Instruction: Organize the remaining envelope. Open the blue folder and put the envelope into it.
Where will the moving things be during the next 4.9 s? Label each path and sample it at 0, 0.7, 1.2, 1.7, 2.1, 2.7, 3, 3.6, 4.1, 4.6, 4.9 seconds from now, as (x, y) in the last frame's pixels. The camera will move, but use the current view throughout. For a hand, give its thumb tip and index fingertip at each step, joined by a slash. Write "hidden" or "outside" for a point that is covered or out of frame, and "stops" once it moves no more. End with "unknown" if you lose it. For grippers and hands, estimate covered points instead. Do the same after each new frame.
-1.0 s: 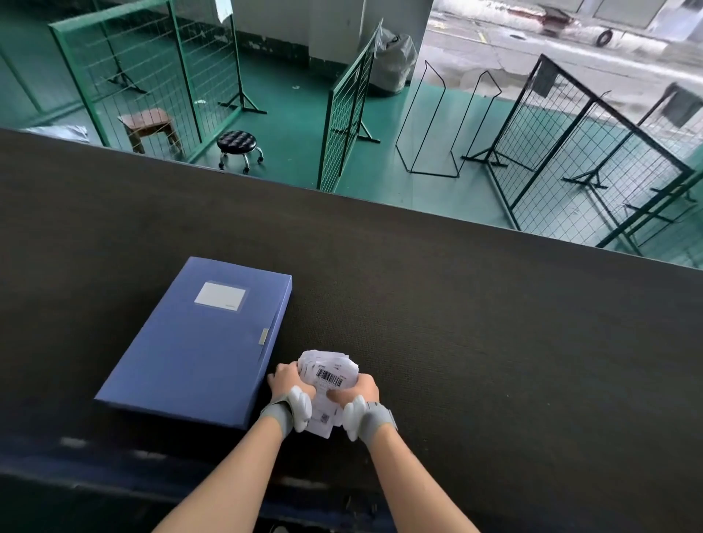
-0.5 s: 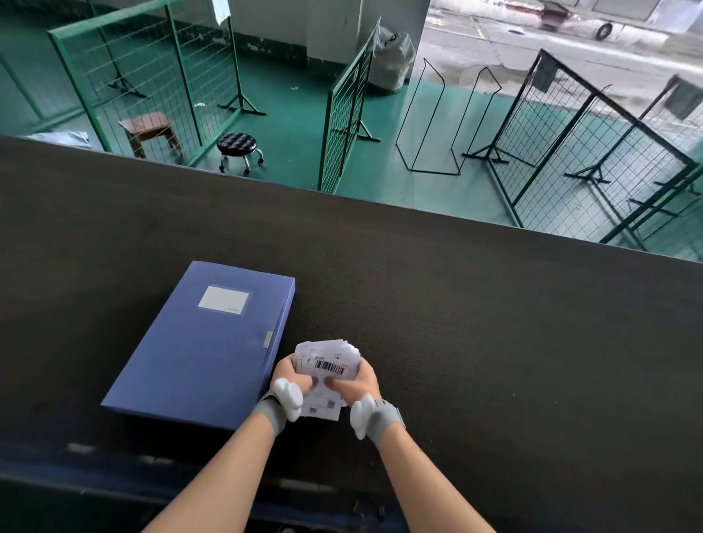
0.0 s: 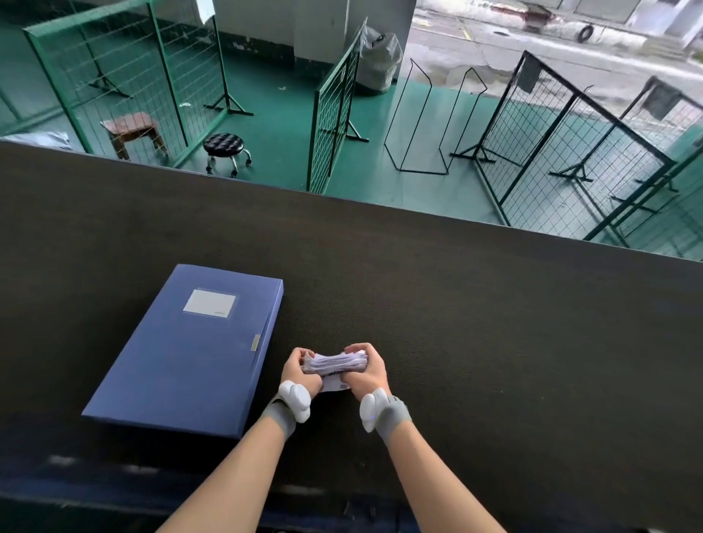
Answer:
stack of white barcode-labelled paper slips: (334, 367) (349, 363) (384, 397) stops
blue box folder: (192, 348) (192, 348) (192, 348) (192, 345) (198, 348) (171, 352) (170, 349) (184, 342) stops
left hand: (313, 385)/(318, 360) (337, 370)/(328, 353) (368, 404)/(357, 382) (258, 344)/(245, 324) (255, 351)/(225, 323) (128, 286)/(130, 263) outside (261, 331)/(266, 316) (371, 388)/(359, 380) (387, 399)/(370, 387) (368, 391)/(361, 373)
right hand: (347, 382)/(346, 357) (363, 362)/(361, 355) (400, 400)/(408, 396) (340, 360)/(335, 350) (258, 345)/(268, 342) (255, 341)/(258, 338) (249, 348)/(261, 338) (353, 367)/(362, 364) (387, 398)/(405, 393) (390, 400)/(408, 394) (383, 396)/(418, 391)

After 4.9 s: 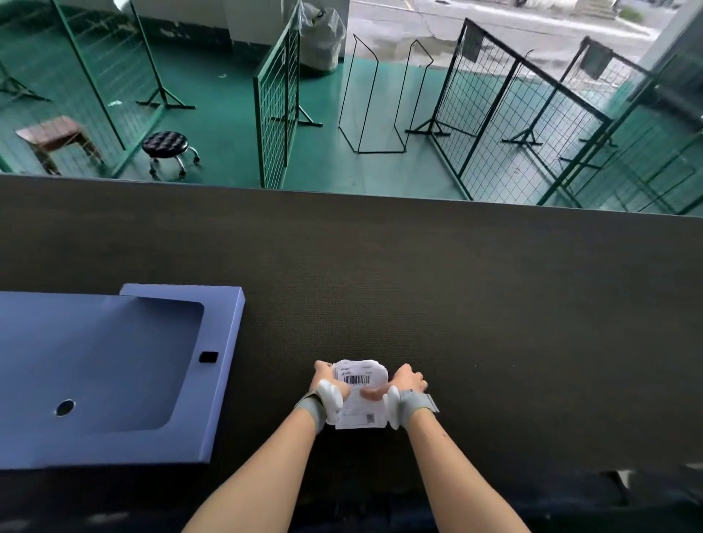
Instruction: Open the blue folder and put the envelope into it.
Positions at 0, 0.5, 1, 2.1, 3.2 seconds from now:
stack of white barcode-labelled paper slips: (359, 393) (278, 336) (141, 372) (156, 372) (156, 372)
blue box folder: (136, 370) (136, 370) (136, 370) (136, 370) (91, 384)
left hand: (344, 391)/(335, 373) (259, 342)/(277, 321) (115, 370)/(120, 362) (8, 374)/outside outside
right hand: (360, 393)/(395, 381) (281, 337)/(283, 324) (161, 361)/(178, 349) (201, 349)/(232, 340) (206, 351)/(229, 348)

